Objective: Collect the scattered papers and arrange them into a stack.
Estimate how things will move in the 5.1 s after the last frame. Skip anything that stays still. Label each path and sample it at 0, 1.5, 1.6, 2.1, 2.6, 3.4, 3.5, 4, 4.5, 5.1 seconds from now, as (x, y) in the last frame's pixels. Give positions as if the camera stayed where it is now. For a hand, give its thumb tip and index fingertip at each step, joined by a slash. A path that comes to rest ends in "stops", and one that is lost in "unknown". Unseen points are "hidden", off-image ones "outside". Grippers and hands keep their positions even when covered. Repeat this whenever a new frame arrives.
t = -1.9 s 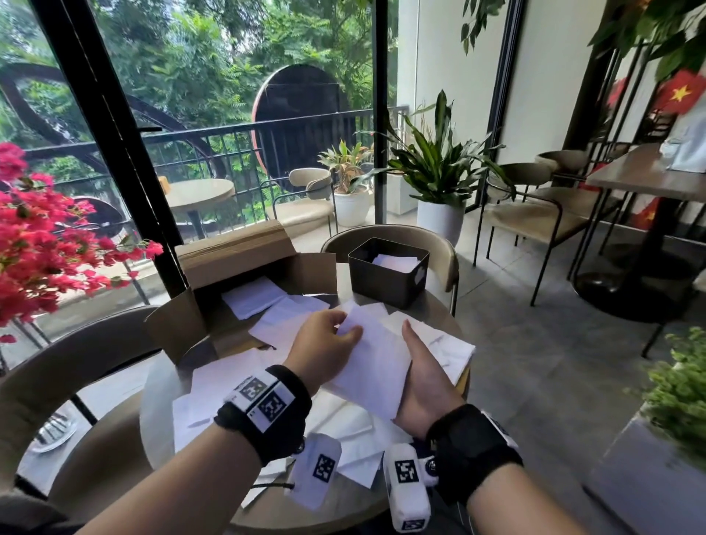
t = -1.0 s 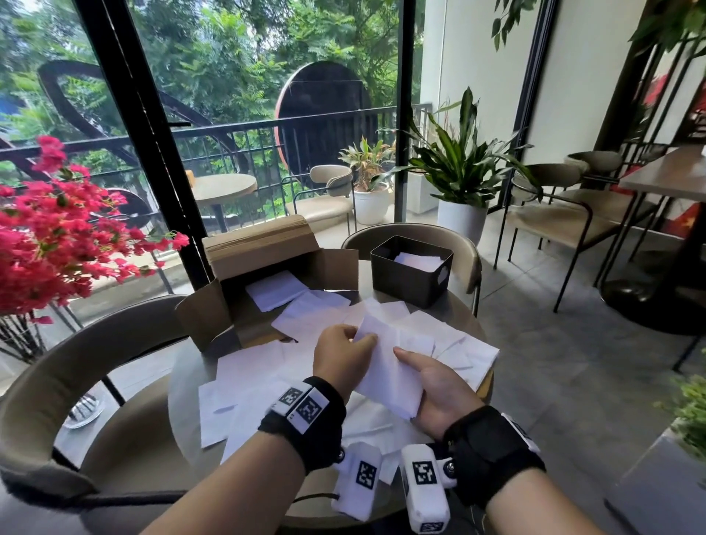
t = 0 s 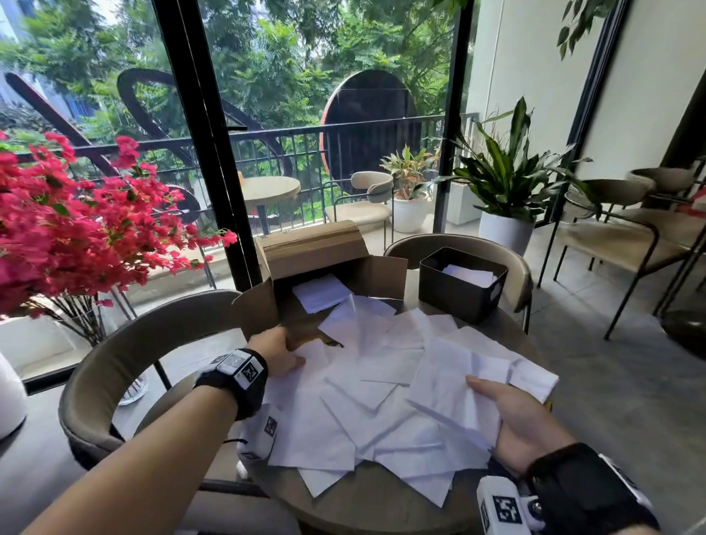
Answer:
stack of white paper napkins: (455, 387) (440, 398) (444, 399) (447, 386) (453, 392) (474, 392) (477, 392) (488, 394) (486, 396) (490, 400)
white paper napkin: (298, 370) (446, 363) (450, 364) hidden hidden hidden hidden hidden hidden hidden
white paper napkin: (389, 365) (389, 365) (389, 365) (389, 365) (389, 365) (389, 365) (402, 364) (414, 360) (417, 362) (422, 361)
left hand: (303, 358)/(293, 348) (402, 356)/(423, 336) (407, 357)/(429, 333) (420, 351)/(433, 324) (398, 350)/(385, 325) (384, 359)/(368, 334) (405, 376)/(397, 342) (403, 365)/(404, 366) (405, 371)/(403, 374) (415, 372)/(408, 367)
right hand: (464, 381)/(447, 379) (487, 345)/(424, 353) (486, 344)/(426, 351) (461, 364)/(422, 368) (464, 379)/(440, 376) (484, 379)/(461, 377) (487, 379)/(462, 378) (498, 382)/(474, 376) (500, 385)/(478, 381) (504, 387)/(486, 382)

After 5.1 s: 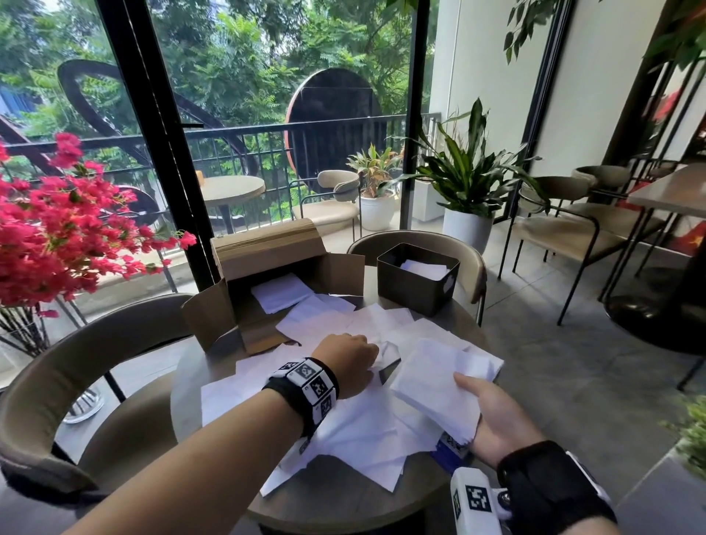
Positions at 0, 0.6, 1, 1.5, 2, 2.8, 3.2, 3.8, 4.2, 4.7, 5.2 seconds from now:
stack of white paper napkins: (439, 387) (412, 389) (412, 390) (405, 387) (406, 381) (410, 371) (410, 386) (412, 383) (415, 384) (447, 370) (443, 378)
white paper napkin: (376, 354) (370, 364) (394, 378) (395, 376) hidden hidden hidden hidden hidden hidden hidden
left hand: (370, 365)/(364, 361) (376, 320)/(360, 336) (409, 333)/(399, 338) (384, 341)/(381, 358) (367, 329)/(370, 322) (398, 347)/(398, 347) (396, 334)/(385, 312) (398, 345)/(374, 321) (397, 345)/(385, 339) (349, 409)/(343, 369) (308, 375)/(312, 384)
right hand: (452, 374)/(436, 370) (429, 371)/(409, 374) (431, 362)/(398, 363) (430, 348)/(392, 357) (413, 361)/(391, 363) (419, 357)/(396, 361) (412, 365)/(383, 369) (415, 368)/(392, 370) (415, 370)/(391, 375) (456, 361)/(438, 361) (455, 370)/(437, 368)

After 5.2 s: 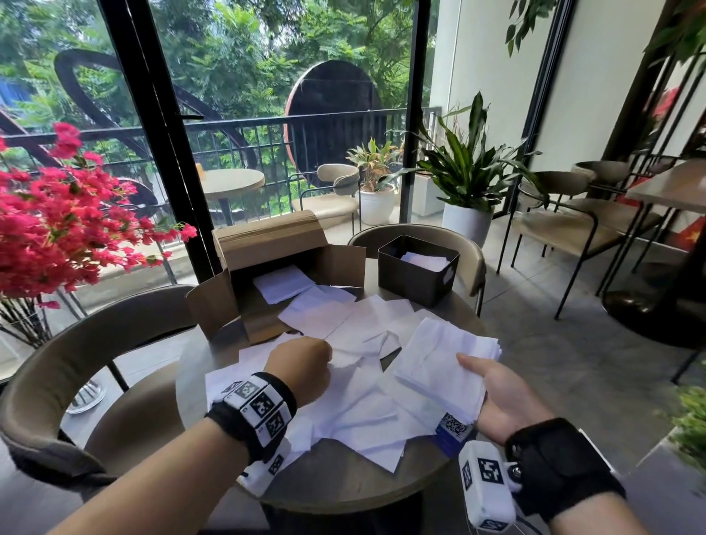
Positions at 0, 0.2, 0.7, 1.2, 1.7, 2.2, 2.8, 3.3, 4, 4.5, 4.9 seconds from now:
stack of white paper napkins: (442, 365) (438, 368) (401, 393) (407, 385) (413, 382) (418, 375) (419, 386) (418, 390) (419, 397) (423, 390) (414, 396)
white paper napkin: (344, 370) (348, 363) (382, 345) (405, 365) hidden hidden hidden hidden hidden hidden hidden
white paper napkin: hidden hidden hidden hidden hidden (329, 377) (331, 381) (324, 378) (414, 370) hidden hidden
left hand: (311, 363)/(315, 372) (315, 346)/(310, 360) (357, 325)/(357, 339) (402, 395)/(413, 388) (425, 412)/(422, 379) (322, 360)/(295, 359) (320, 362)/(310, 357) (319, 360)/(298, 374) (389, 354)/(394, 343) (403, 366)/(395, 337) (383, 369)/(366, 334)
right hand: (455, 358)/(437, 355) (449, 358)/(432, 357) (416, 371)/(390, 377) (438, 339)/(391, 348) (419, 362)/(392, 367) (428, 362)/(410, 358) (429, 377)/(410, 377) (430, 378)/(411, 375) (446, 347)/(395, 360) (425, 365)/(394, 377) (421, 379)/(402, 383)

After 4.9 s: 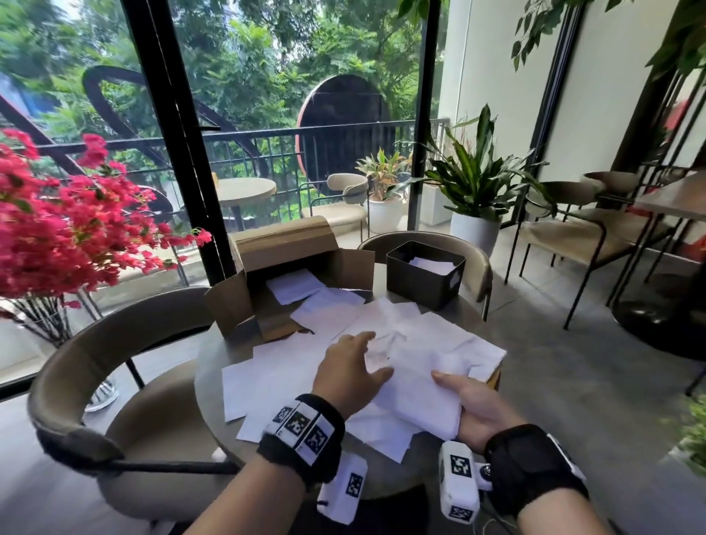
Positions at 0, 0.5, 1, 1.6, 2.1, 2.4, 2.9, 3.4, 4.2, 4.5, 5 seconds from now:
white paper napkin: (290, 394) (290, 394) (292, 395) (352, 343) (434, 356) (439, 365) hidden hidden hidden hidden hidden
white paper napkin: (322, 312) (322, 312) (322, 312) (322, 312) (322, 312) (322, 312) (322, 312) (322, 312) (322, 312) (330, 304) (334, 298)
left hand: (391, 365)/(374, 331) (305, 394)/(298, 373) (309, 366)/(298, 364) (332, 331)/(344, 328) (404, 331)/(408, 316) (395, 335)/(392, 307) (400, 348)/(397, 319) (301, 334)/(297, 334) (309, 312)/(298, 314) (310, 309)/(301, 300) (311, 295)/(311, 299)
right hand: (427, 375)/(408, 378) (427, 374)/(411, 377) (428, 373)/(409, 377) (428, 373)/(414, 372) (452, 339)/(409, 339) (463, 339)/(403, 350) (428, 371)/(403, 369) (429, 373)/(405, 372) (417, 372)/(407, 377) (428, 371)/(404, 374) (429, 369)/(402, 371)

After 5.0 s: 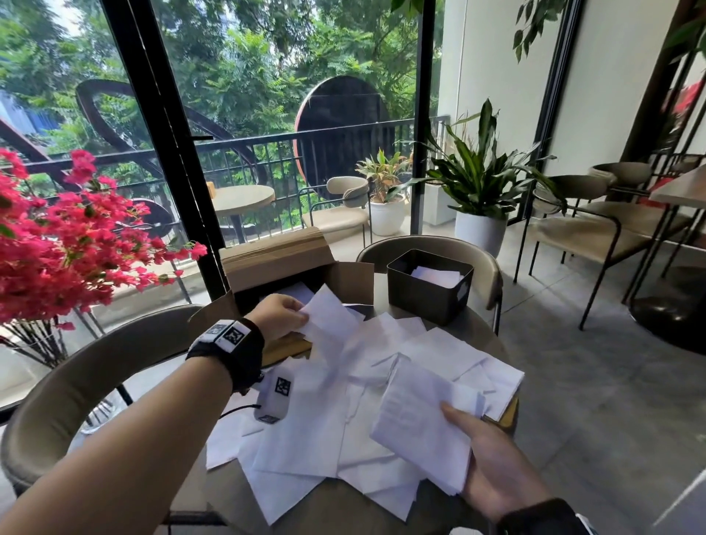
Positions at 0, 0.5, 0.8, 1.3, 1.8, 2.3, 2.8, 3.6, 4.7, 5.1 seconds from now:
white paper napkin: (329, 321) (352, 359) (360, 355) (383, 344) (440, 422) hidden hidden hidden hidden hidden
white paper napkin: (306, 434) (306, 434) (306, 434) (306, 434) (306, 434) (306, 434) (306, 434) (306, 434) (413, 387) (444, 418)
left hand: (305, 316)/(306, 321) (344, 343)/(332, 341) (356, 341)/(344, 346) (371, 327)/(375, 329) (429, 382)/(410, 393) (426, 390)/(399, 390) (323, 380)/(312, 364) (318, 410)/(310, 396) (390, 377)/(389, 332) (408, 391)/(432, 348)
right hand: (437, 404)/(406, 406) (439, 406)/(414, 406) (438, 408)/(412, 407) (446, 397)/(412, 400) (454, 386)/(414, 389) (439, 408)/(415, 397) (440, 408)/(421, 395) (441, 409)/(424, 395) (455, 392)/(426, 388) (468, 383)/(428, 390)

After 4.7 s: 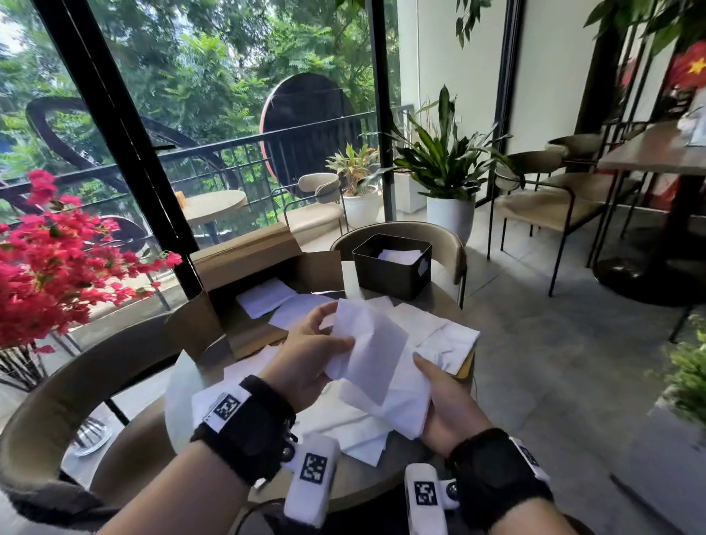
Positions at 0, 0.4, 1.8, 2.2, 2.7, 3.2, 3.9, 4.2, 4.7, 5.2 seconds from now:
white paper napkin: (366, 346) (397, 369) hidden hidden hidden hidden hidden hidden hidden hidden
white paper napkin: hidden hidden hidden (370, 314) (370, 314) (386, 310) (370, 294) (343, 323) (329, 317) (381, 352)
left hand: (352, 345)/(349, 306) (369, 355)/(386, 315) (404, 365)/(396, 342) (312, 343)/(301, 324) (367, 322)/(359, 306) (398, 325)/(379, 323) (348, 303)/(360, 296) (330, 322)/(330, 322) (320, 310)/(326, 291) (373, 343)/(377, 323)
right hand: (413, 352)/(389, 354) (423, 343)/(391, 354) (403, 369)/(383, 359) (400, 369)/(386, 365) (398, 370)/(393, 363) (399, 373)/(397, 366) (400, 367)/(392, 358) (403, 365)/(392, 355) (403, 364)/(392, 357) (420, 349)/(387, 356)

